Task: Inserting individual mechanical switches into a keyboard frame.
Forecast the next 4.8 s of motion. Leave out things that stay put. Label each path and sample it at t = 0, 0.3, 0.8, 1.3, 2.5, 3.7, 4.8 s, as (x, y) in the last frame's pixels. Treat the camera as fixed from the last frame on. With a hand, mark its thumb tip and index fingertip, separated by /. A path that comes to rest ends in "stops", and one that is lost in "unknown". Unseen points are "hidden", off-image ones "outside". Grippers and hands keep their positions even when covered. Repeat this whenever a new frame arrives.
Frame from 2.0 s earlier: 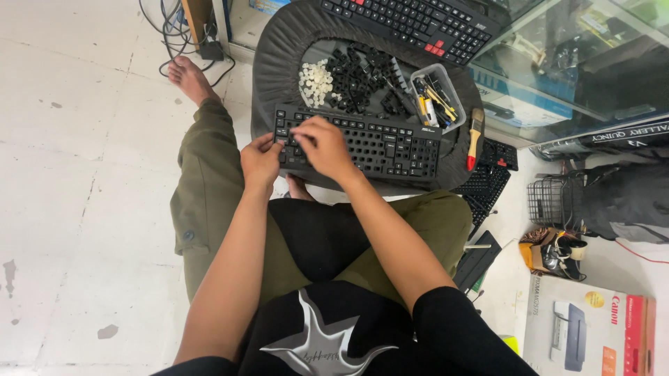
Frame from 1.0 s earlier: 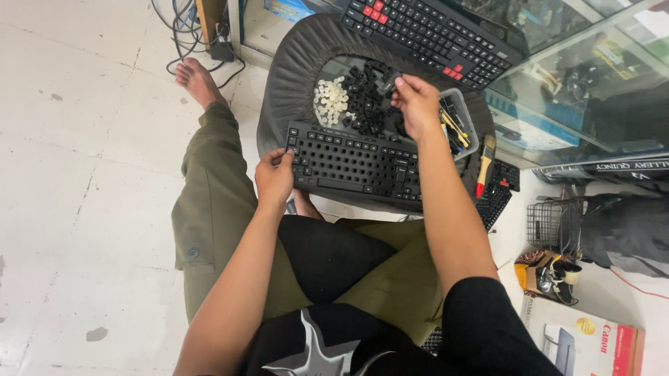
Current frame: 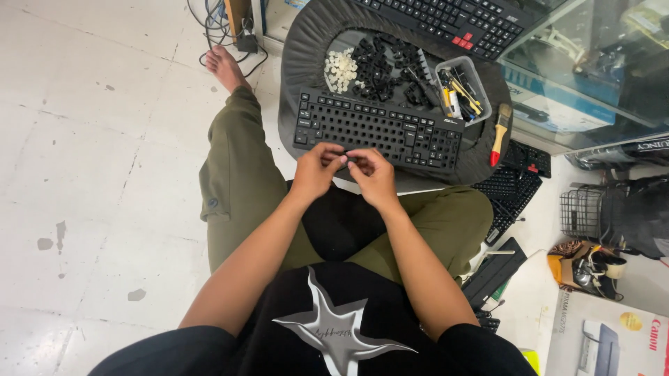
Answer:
long black keycap with stabilizer wire: (346, 156) (345, 160) (345, 153) (343, 154) (368, 159) (355, 147) (385, 153)
left hand: (345, 159)/(341, 150) (341, 154)/(335, 146) (344, 150)/(334, 138) (342, 154)/(339, 149) (370, 161)/(365, 159) (345, 153)/(344, 149) (378, 165)/(375, 152)
right hand: (349, 164)/(348, 154) (347, 168)/(345, 158) (345, 162)/(344, 151) (344, 160)/(343, 149) (368, 167)/(366, 157) (350, 156)/(354, 141) (391, 157)/(395, 144)

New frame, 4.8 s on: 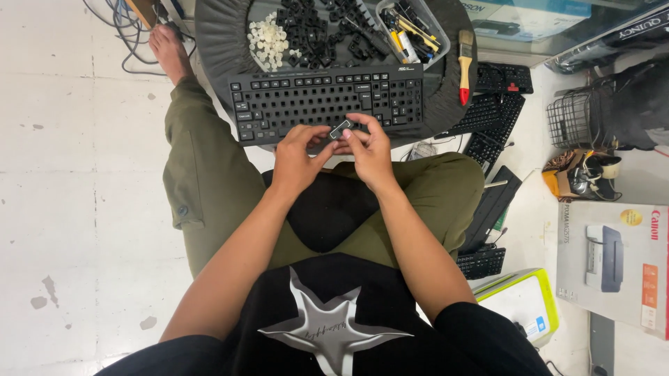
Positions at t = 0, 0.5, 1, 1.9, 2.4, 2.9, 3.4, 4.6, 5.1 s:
long black keycap with stabilizer wire: (340, 129) (326, 127) (307, 129) (325, 129) (340, 129) (333, 128) (317, 132) (329, 130) (336, 133)
left hand: (335, 145)/(327, 132) (324, 142)/(317, 132) (306, 143)/(298, 134) (324, 143)/(318, 131) (334, 141)/(328, 134) (331, 140)/(325, 134) (318, 149)/(307, 141) (324, 140)/(326, 131) (329, 147)/(326, 136)
right hand: (348, 131)/(349, 115) (334, 129)/(336, 118) (316, 129)/(318, 118) (334, 126)/(333, 119) (350, 129)/(356, 119) (342, 129)/(344, 121) (315, 135)/(324, 124) (326, 139)/(330, 130) (343, 141)/(346, 129)

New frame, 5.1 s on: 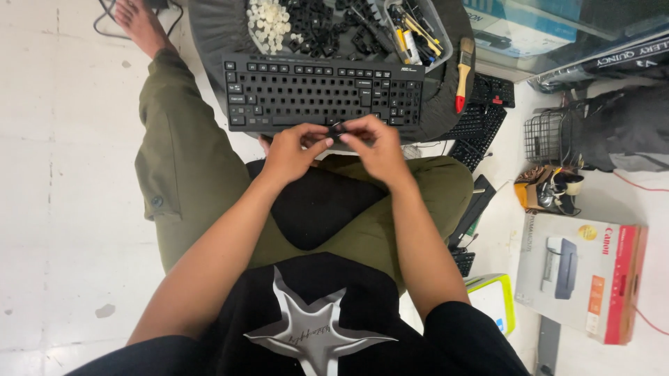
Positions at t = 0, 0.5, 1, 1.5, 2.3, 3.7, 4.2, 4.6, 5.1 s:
long black keycap with stabilizer wire: (336, 128) (372, 117) (370, 112) (375, 105) (362, 109) stops
left hand: (327, 143)/(324, 131) (325, 137)/(325, 127) (348, 127)/(346, 105) (350, 129)/(348, 110) (353, 110)/(355, 100) (349, 112)/(353, 107) (348, 104)/(354, 100) (348, 105)/(352, 101) (350, 112)/(353, 105)
right hand: (342, 137)/(346, 126) (370, 125)/(368, 111) (368, 116)/(368, 103) (373, 111)/(378, 97) (371, 111)/(369, 106) (370, 113)/(369, 110) (371, 108)/(370, 104) (372, 106)/(370, 105) (370, 112)/(369, 109)

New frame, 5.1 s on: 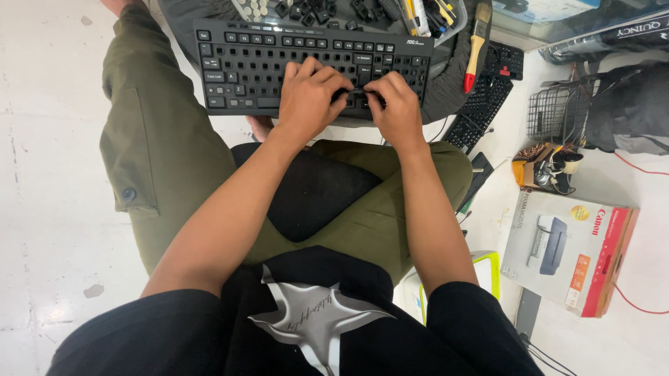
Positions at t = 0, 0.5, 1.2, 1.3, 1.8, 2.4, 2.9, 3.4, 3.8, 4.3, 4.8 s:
left hand: (347, 92)/(349, 85) (347, 92)/(349, 86) (353, 95)/(349, 87) (352, 95)/(350, 87) (352, 93)/(348, 89) (351, 95)/(348, 90) (350, 95)/(350, 86) (353, 94)/(353, 87) (349, 112)/(352, 93) (273, 60)/(265, 47) outside
right hand: (368, 92)/(367, 90) (366, 97)/(365, 91) (364, 97)/(367, 93) (364, 98)/(367, 94) (361, 97)/(364, 93) (364, 97)/(365, 92) (365, 95)/(365, 85) (368, 91)/(362, 87) (372, 98)/(361, 93) (398, 43)/(392, 34) (371, 36)/(376, 30)

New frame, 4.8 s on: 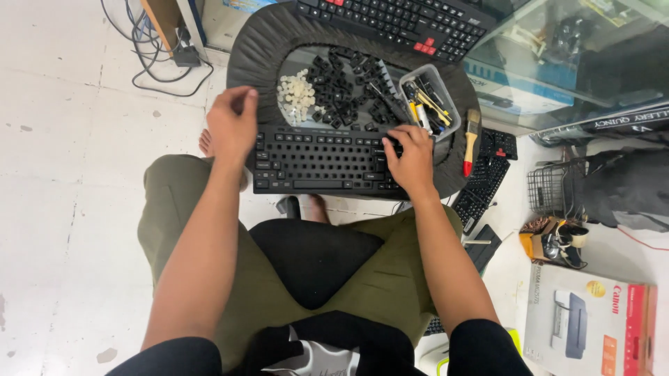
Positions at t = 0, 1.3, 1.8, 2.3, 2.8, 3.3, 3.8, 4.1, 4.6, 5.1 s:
oblong black keycap: hidden (374, 58) (359, 67) (346, 80) (339, 129) (374, 181) (376, 184) (385, 175) (378, 171) (376, 172)
left hand: (252, 93)/(249, 91) (279, 85)/(282, 87) (265, 86)/(268, 88) (303, 96)/(304, 88) (328, 136)/(331, 118) (346, 174)/(343, 164) (368, 186)/(364, 178) (378, 183)/(384, 179) (371, 173)/(373, 163) (369, 177)/(369, 166)
right hand: (386, 140)/(389, 136) (382, 57)/(375, 44) (353, 70)/(363, 67) (346, 76)/(348, 80) (343, 129)/(340, 122) (387, 178)/(373, 174) (380, 187)/(383, 177) (386, 181)/(388, 167) (386, 174)/(385, 168) (383, 173)/(390, 164)

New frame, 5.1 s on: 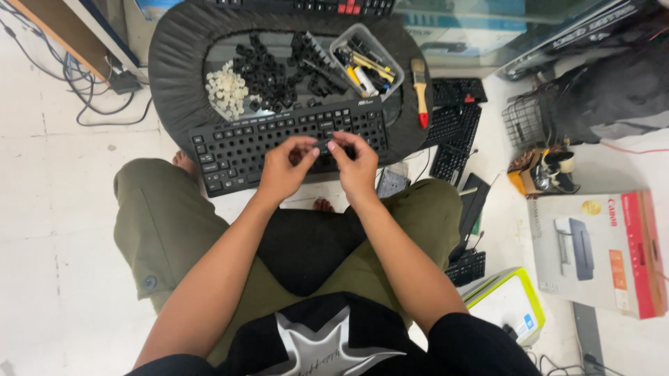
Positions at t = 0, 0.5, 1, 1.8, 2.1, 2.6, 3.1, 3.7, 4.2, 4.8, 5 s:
oblong black keycap: (323, 144) (324, 145) (370, 126) (382, 126) (382, 124) (381, 124) (379, 127) (377, 125) (379, 124) (385, 119) (384, 119)
left hand: (316, 151)/(314, 141) (321, 156)/(317, 145) (322, 158)/(317, 143) (318, 156)/(304, 131) stops
right hand: (330, 143)/(336, 133) (325, 144)/(333, 137) (369, 127)/(374, 120) (377, 122)/(383, 115) (376, 122)/(382, 116) (378, 120)/(383, 120) (377, 128)/(382, 122) (375, 127)/(380, 121) (375, 128)/(387, 119) (385, 129)/(396, 109) (381, 128)/(394, 112)

